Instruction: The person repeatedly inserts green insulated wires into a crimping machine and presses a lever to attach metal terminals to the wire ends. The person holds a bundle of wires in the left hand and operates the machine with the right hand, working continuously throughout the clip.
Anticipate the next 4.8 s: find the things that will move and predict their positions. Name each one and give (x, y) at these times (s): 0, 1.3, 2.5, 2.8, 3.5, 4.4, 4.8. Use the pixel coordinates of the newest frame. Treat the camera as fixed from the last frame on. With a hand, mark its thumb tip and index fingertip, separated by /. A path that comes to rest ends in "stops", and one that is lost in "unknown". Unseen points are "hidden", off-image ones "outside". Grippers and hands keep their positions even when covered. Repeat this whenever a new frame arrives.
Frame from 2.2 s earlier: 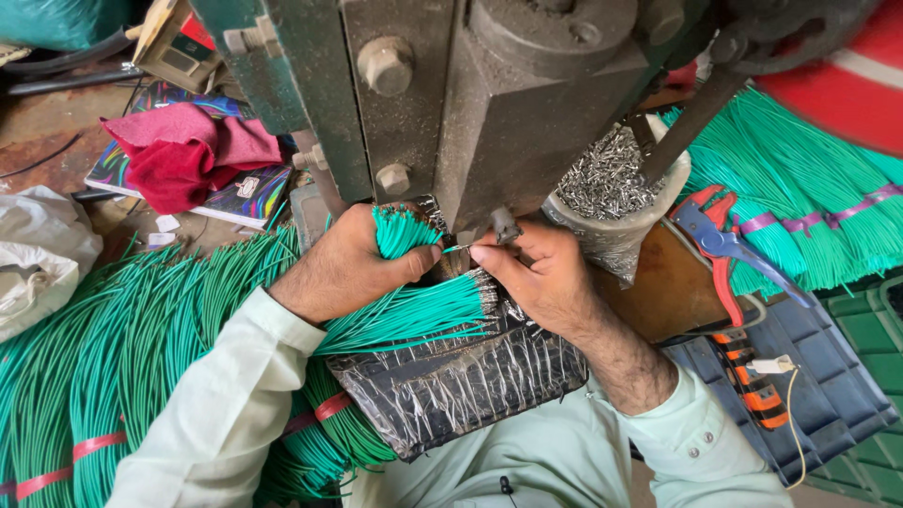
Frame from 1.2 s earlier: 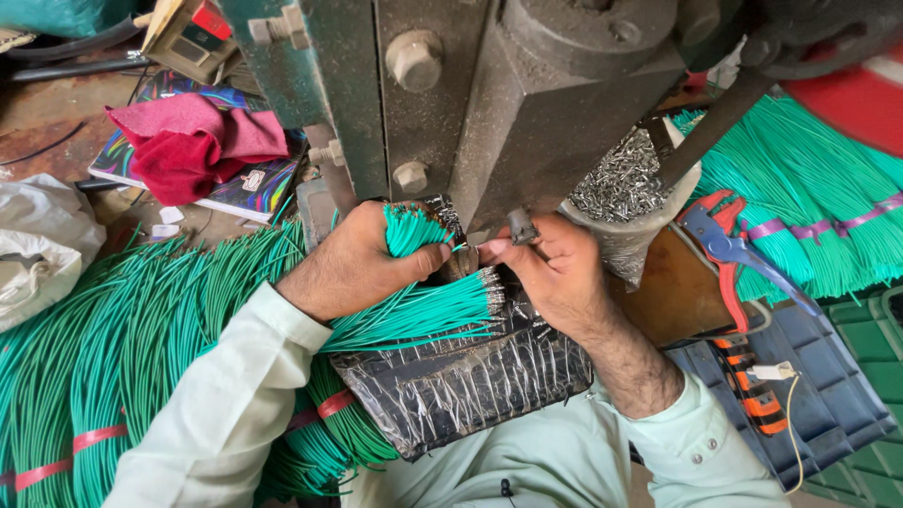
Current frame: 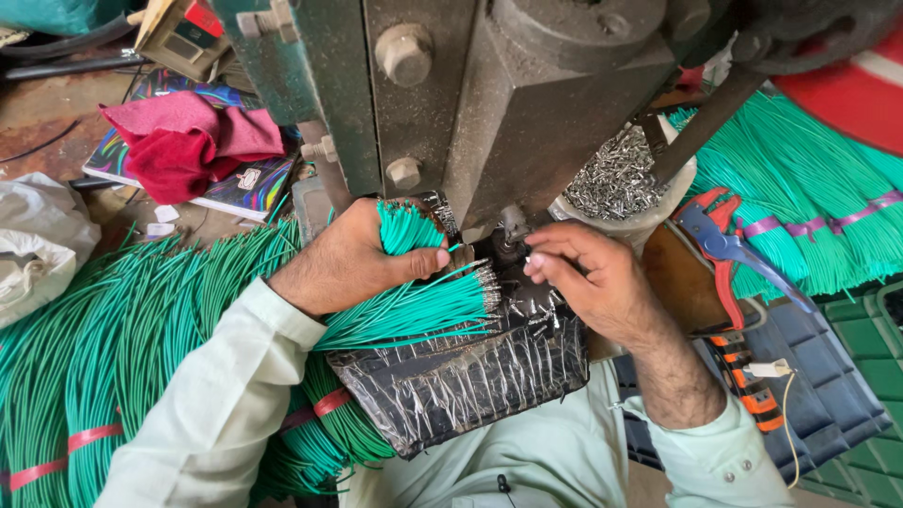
small metal terminal: hidden (549, 299) (467, 244) hidden hidden hidden hidden
right hand: (537, 262)/(531, 254) (558, 304)/(553, 287) (487, 262)/(483, 254) (552, 298)/(542, 286) (498, 244)/(493, 237) (547, 305)/(550, 287) (549, 271)/(546, 260)

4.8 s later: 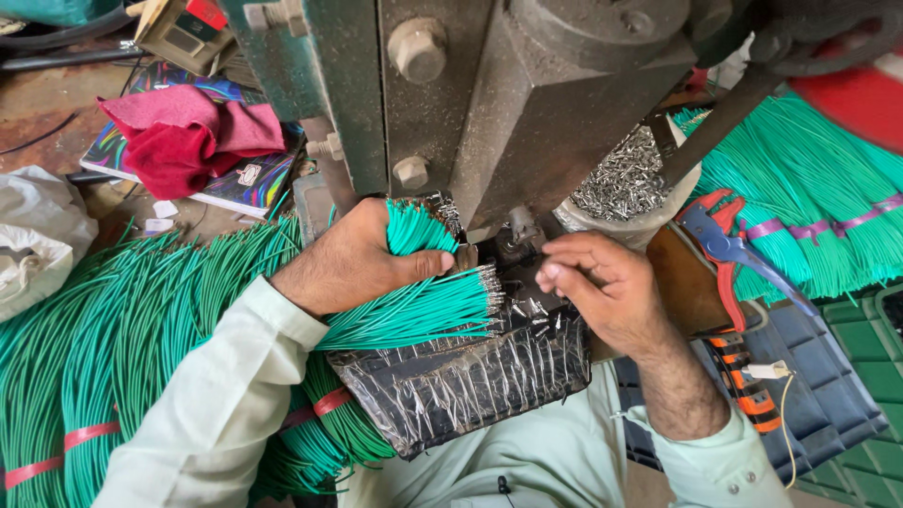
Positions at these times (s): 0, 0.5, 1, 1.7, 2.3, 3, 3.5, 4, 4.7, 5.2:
right hand: (552, 272)/(549, 261) (490, 249)/(496, 253) (500, 265)/(493, 254) (517, 252)/(507, 240) (490, 249)/(492, 249) (544, 293)/(547, 288) (492, 249)/(493, 247) (489, 252)/(487, 247) (518, 250)/(506, 242) (488, 248)/(495, 254)

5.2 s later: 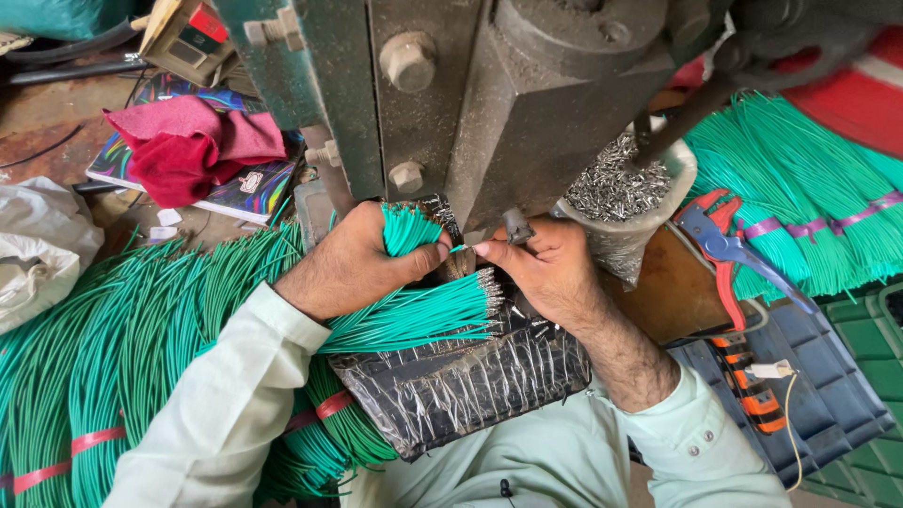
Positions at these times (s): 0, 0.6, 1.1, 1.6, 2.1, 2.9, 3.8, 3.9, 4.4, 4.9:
small metal terminal: hidden (516, 310) (478, 247) (466, 246) hidden hidden hidden hidden hidden hidden
right hand: (485, 249)/(493, 255) (526, 311)/(522, 298) (499, 252)/(494, 247) (483, 251)/(483, 251) (543, 326)/(537, 310) (489, 249)/(495, 251) (527, 290)/(519, 283) (534, 269)/(515, 260) (492, 251)/(496, 250) (488, 252)/(490, 251)

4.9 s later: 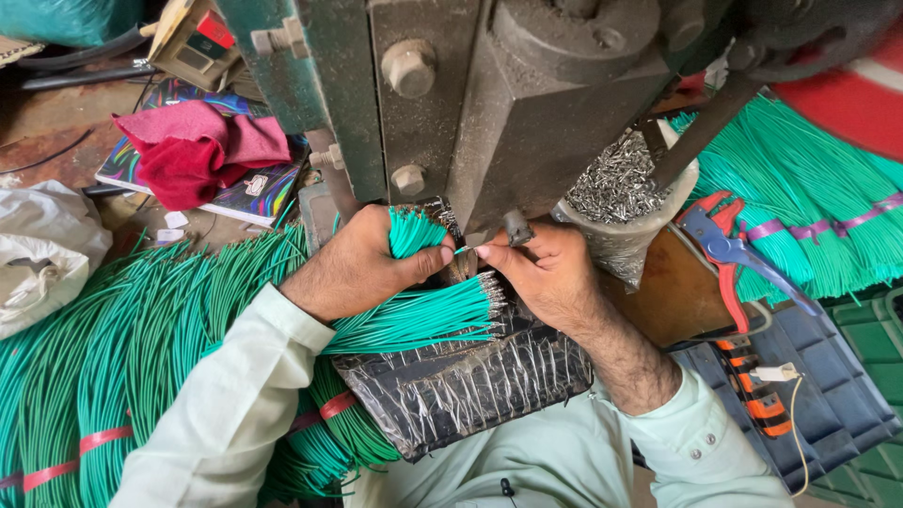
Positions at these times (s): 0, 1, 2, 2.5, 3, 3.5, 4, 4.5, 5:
right hand: (487, 254)/(489, 254) (514, 230)/(516, 217) (491, 253)/(490, 250) (488, 249)/(487, 249) (609, 194)/(609, 171) (648, 165)/(635, 147) (535, 318)/(533, 310) (539, 264)/(535, 254) (485, 243)/(479, 237)

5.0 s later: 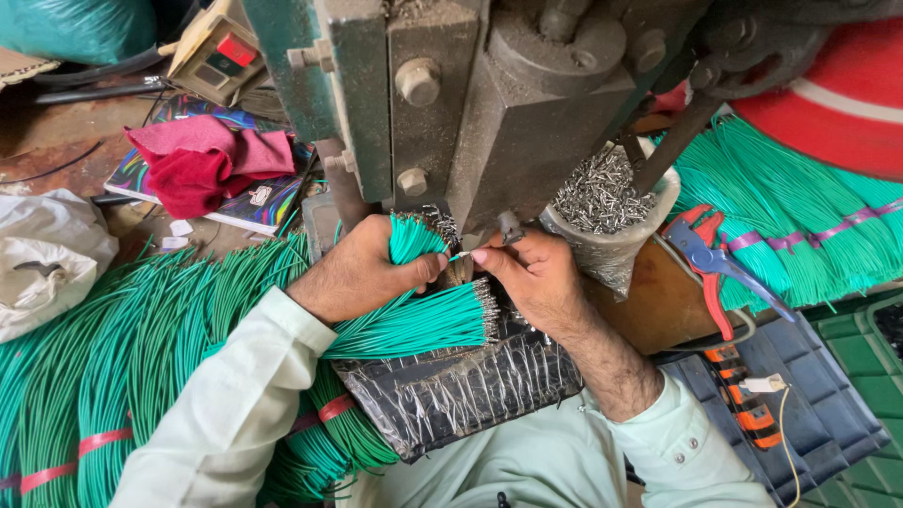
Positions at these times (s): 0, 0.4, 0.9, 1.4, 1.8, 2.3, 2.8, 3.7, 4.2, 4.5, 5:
small metal terminal: hidden hidden hidden hidden hidden hidden hidden hidden (513, 313) (530, 277) (472, 253)
right hand: (483, 255)/(478, 249) (480, 257)/(477, 253) (511, 284)/(505, 274) (525, 261)/(521, 253) (480, 251)/(475, 246) (476, 254)/(474, 250) (521, 307)/(523, 298) (479, 255)/(477, 251) (526, 320)/(523, 309) (541, 289)/(531, 276) (486, 256)/(479, 247)

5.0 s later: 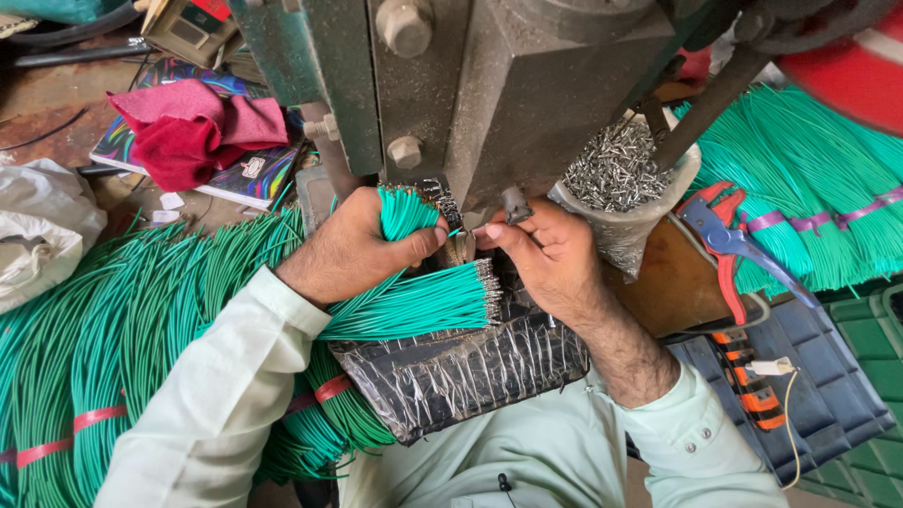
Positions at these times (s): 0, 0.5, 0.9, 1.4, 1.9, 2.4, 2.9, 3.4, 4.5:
left hand: (438, 241)/(437, 243) (444, 243)/(439, 240) (436, 245)/(441, 240) (439, 243)/(432, 252) (438, 242)/(433, 247) (445, 258)/(439, 246) (442, 245)/(436, 251) stops
right hand: (492, 233)/(485, 224) (486, 241)/(481, 234) (526, 293)/(525, 282) (504, 234)/(500, 227) (485, 232)/(483, 233) (538, 280)/(540, 266) (511, 241)/(504, 227) (487, 236)/(487, 234) (496, 235)/(494, 230)

